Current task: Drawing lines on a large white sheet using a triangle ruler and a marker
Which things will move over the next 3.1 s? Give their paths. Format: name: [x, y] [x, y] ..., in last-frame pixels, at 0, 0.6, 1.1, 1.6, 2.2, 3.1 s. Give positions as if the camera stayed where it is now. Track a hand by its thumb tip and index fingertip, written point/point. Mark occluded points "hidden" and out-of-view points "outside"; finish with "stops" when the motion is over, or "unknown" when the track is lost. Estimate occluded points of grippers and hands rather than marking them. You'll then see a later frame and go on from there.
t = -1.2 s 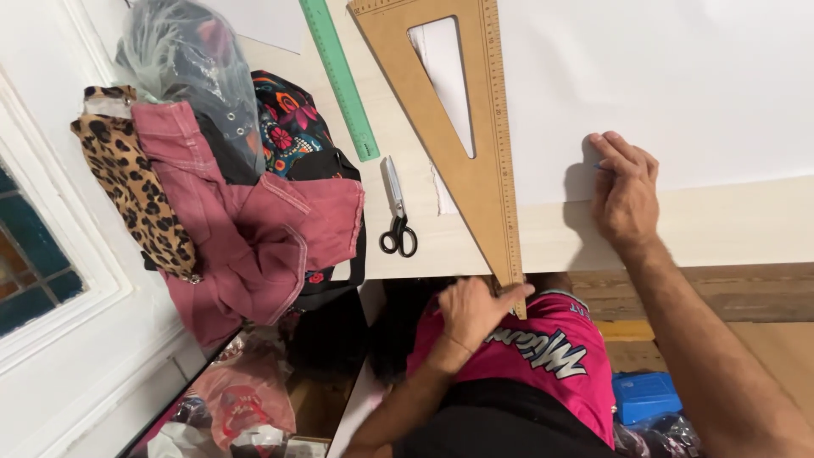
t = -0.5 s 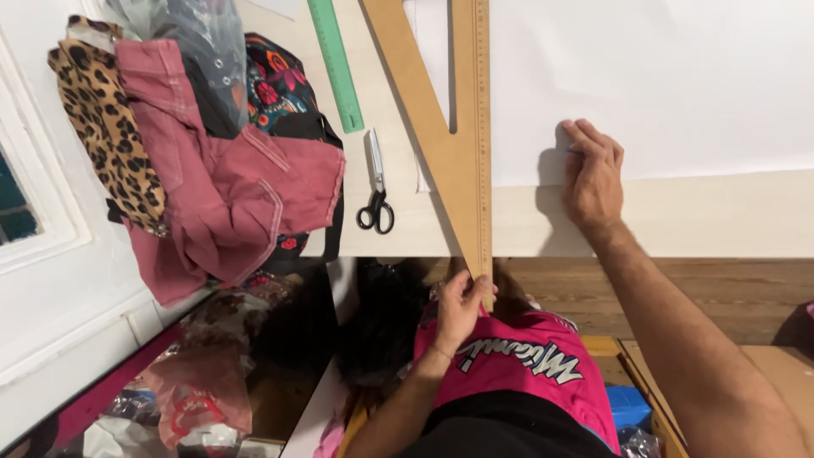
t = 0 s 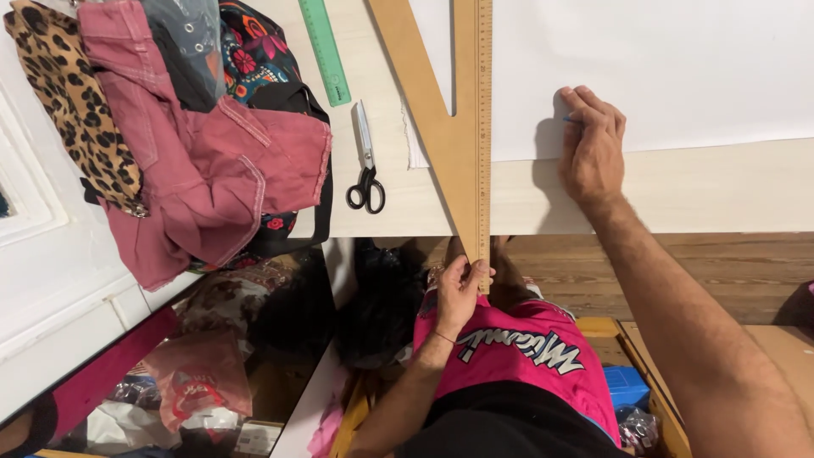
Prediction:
left hand: [484, 262]/[483, 260] [483, 261]/[483, 261] [485, 261]/[485, 261] [484, 257]/[483, 256] [484, 254]/[484, 253] [469, 49]/outside

